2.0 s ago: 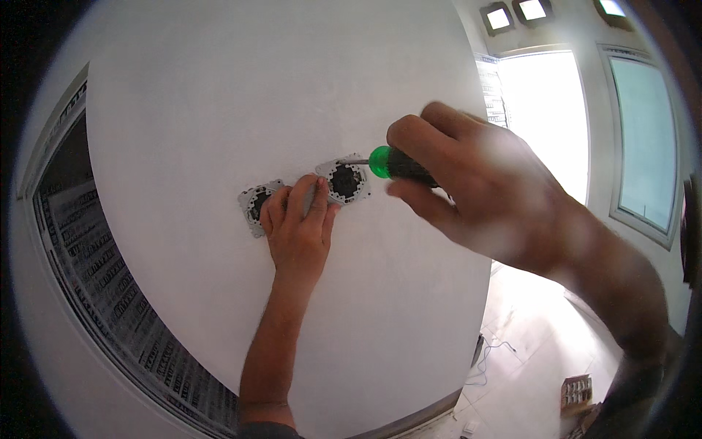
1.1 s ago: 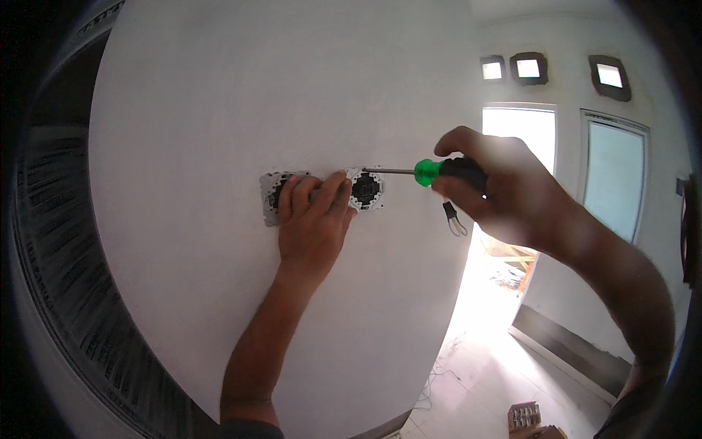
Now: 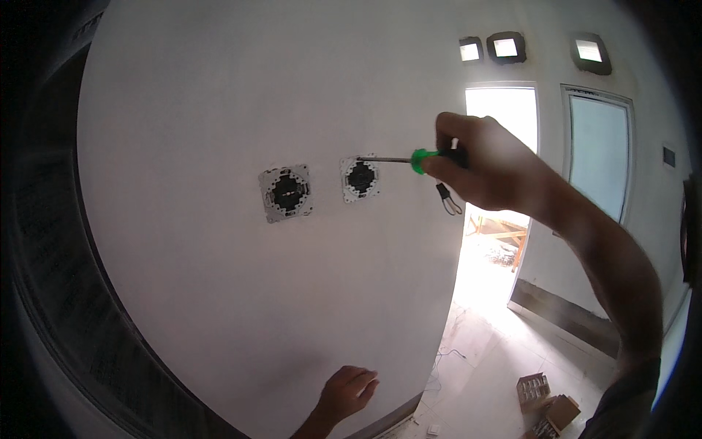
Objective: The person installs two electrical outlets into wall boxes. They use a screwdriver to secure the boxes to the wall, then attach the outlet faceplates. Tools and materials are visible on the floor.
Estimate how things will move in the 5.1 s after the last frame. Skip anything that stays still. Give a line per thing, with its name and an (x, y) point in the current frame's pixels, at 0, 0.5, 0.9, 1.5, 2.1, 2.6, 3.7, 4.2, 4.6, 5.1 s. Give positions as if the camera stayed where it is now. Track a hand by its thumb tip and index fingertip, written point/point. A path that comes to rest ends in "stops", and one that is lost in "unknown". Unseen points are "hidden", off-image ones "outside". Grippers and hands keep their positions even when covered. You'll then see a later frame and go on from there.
large screwdriver with bright green and black handle: (420, 161) (468, 351) (481, 414) outside outside outside hidden outside hidden hidden
left hand: (377, 383)/(377, 374) outside outside outside outside outside outside outside outside outside
right hand: (428, 166)/(453, 166) (473, 360)/(473, 357) outside outside outside outside outside outside outside outside

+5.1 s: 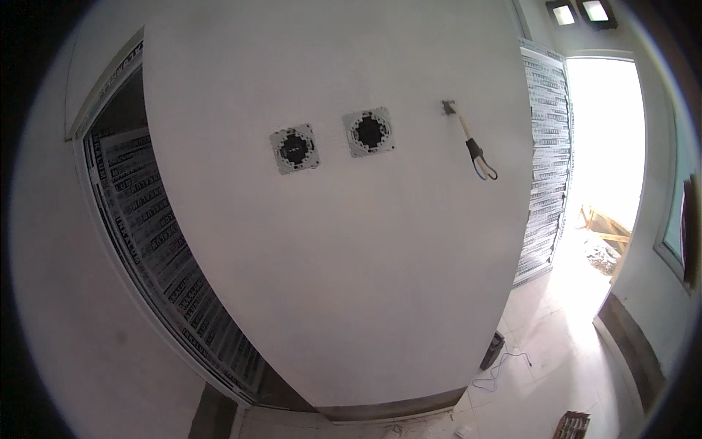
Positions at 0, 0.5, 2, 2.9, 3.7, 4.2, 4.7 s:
green and black pliers: hidden hidden outside outside outside outside (372, 438)
left hand: outside (390, 436)/outside (359, 434)/outside (368, 431)/outside (365, 433)/outside (368, 434)/outside (381, 430)/outside

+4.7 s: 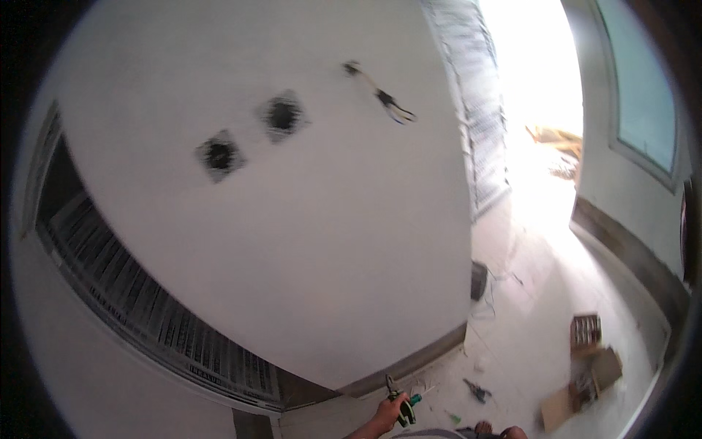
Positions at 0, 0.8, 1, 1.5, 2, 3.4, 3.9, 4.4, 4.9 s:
green and black pliers: (399, 401) (408, 371) (434, 359) (447, 314) (441, 320) (356, 128) (371, 169) (362, 176) (353, 183)
screwdriver with dark teal and black handle: (416, 399) (427, 367) (423, 370) (308, 250) (368, 162) (345, 160) (336, 141) (335, 138) (240, 218)
left hand: (404, 390)/(408, 399) (417, 373)/(422, 374) (425, 376)/(423, 366) (330, 231)/(314, 229) (395, 159)/(387, 152) (369, 140)/(355, 145) (362, 120)/(342, 122) (361, 114)/(341, 113) (249, 194)/(240, 196)
right hand: (503, 434)/(506, 429) (414, 398)/(424, 366) (433, 391)/(434, 362) (446, 344)/(441, 324) (444, 342)/(438, 326) (353, 162)/(349, 163) (356, 173)/(354, 171) (329, 159)/(333, 152) (356, 203)/(349, 193)

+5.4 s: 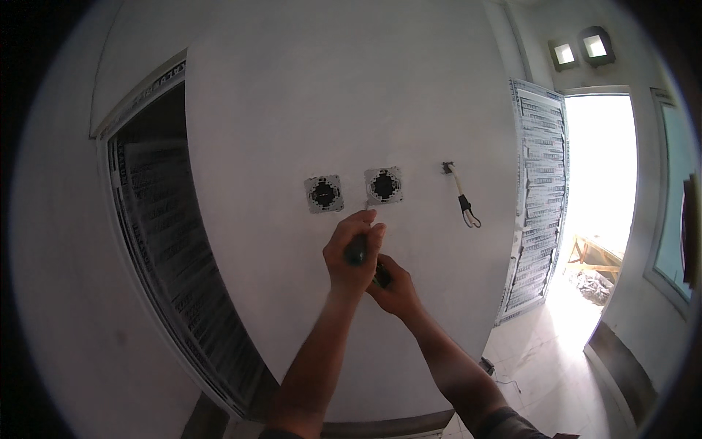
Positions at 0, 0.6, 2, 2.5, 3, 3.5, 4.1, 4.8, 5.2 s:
green and black pliers: (381, 273) (383, 262) (374, 225) (343, 269) (323, 267) (351, 286) (398, 372) (422, 370) (437, 281)
screwdriver with dark teal and black handle: (358, 241) (356, 244) (346, 249) (281, 250) (285, 246) (265, 237) (280, 310) (395, 351) (421, 251)
left hand: (380, 229)/(371, 230) (383, 231)/(370, 232) (366, 238)/(354, 237) (299, 233)/(293, 235) (304, 229)/(298, 232) (282, 218)/(277, 220) (298, 299)/(297, 298) (419, 343)/(410, 337) (446, 241)/(435, 241)
right hand: (361, 279)/(373, 258) (367, 266)/(378, 249) (365, 264)/(369, 255) (336, 291)/(347, 272) (305, 272)/(318, 254) (344, 308)/(357, 295) (392, 389)/(398, 385) (415, 375)/(419, 371) (429, 296)/(432, 289)

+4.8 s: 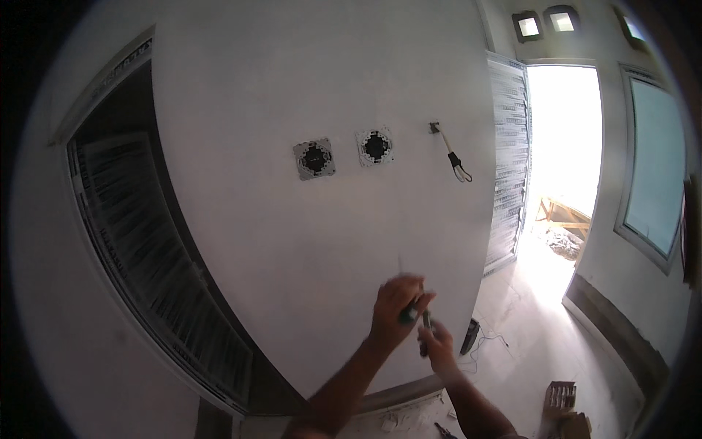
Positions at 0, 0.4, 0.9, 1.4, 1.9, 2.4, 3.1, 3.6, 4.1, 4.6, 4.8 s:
green and black pliers: (426, 326) (433, 234) (429, 219) (402, 163) (402, 163) (442, 299) (409, 406) (435, 414) (476, 418) outside (448, 436)
screwdriver with dark teal and black handle: (407, 307) (421, 203) (419, 193) (420, 194) (419, 194) (413, 307) (418, 413) (430, 437) (446, 424) outside (413, 437)
left hand: (429, 296)/(420, 290) (445, 192)/(436, 192) (444, 180)/(433, 182) (442, 180)/(432, 180) (442, 179)/(431, 179) (416, 293)/(409, 306) (401, 396)/(409, 404) (406, 434)/outside (414, 426)/(414, 435) outside outside
right hand: (421, 332)/(422, 327) (428, 249)/(427, 243) (424, 225)/(423, 217) (415, 204)/(407, 203) (414, 205)/(406, 203) (429, 320)/(431, 311) (402, 421)/(407, 412) outside outside outside outside

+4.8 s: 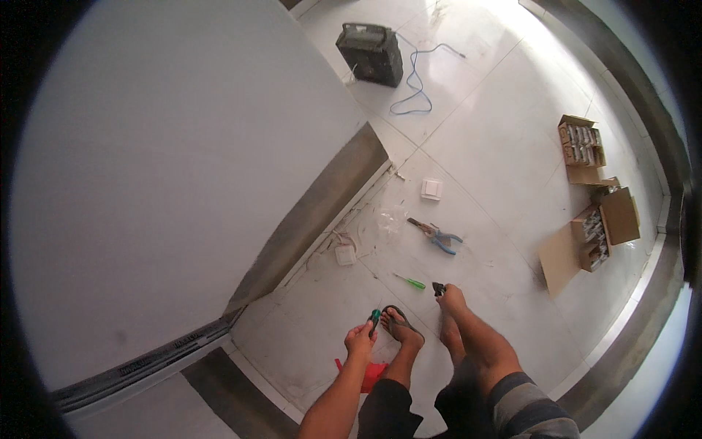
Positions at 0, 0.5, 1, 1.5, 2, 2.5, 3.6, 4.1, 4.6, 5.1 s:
green and black pliers: (440, 290) (420, 249) (430, 254) (430, 254) hidden hidden hidden hidden hidden hidden
screwdriver with dark teal and black handle: (374, 318) (380, 252) (396, 254) (396, 254) (396, 254) hidden hidden hidden hidden hidden
left hand: (369, 321)/(366, 324) (379, 264)/(378, 266) (383, 337)/(380, 339) (370, 366)/(366, 366) (342, 358)/(340, 351) (396, 344)/(381, 319) unknown
right hand: (437, 299)/(443, 290) (431, 267)/(438, 256) (503, 373)/(507, 373) (504, 365)/(508, 348) outside/(552, 432) unknown

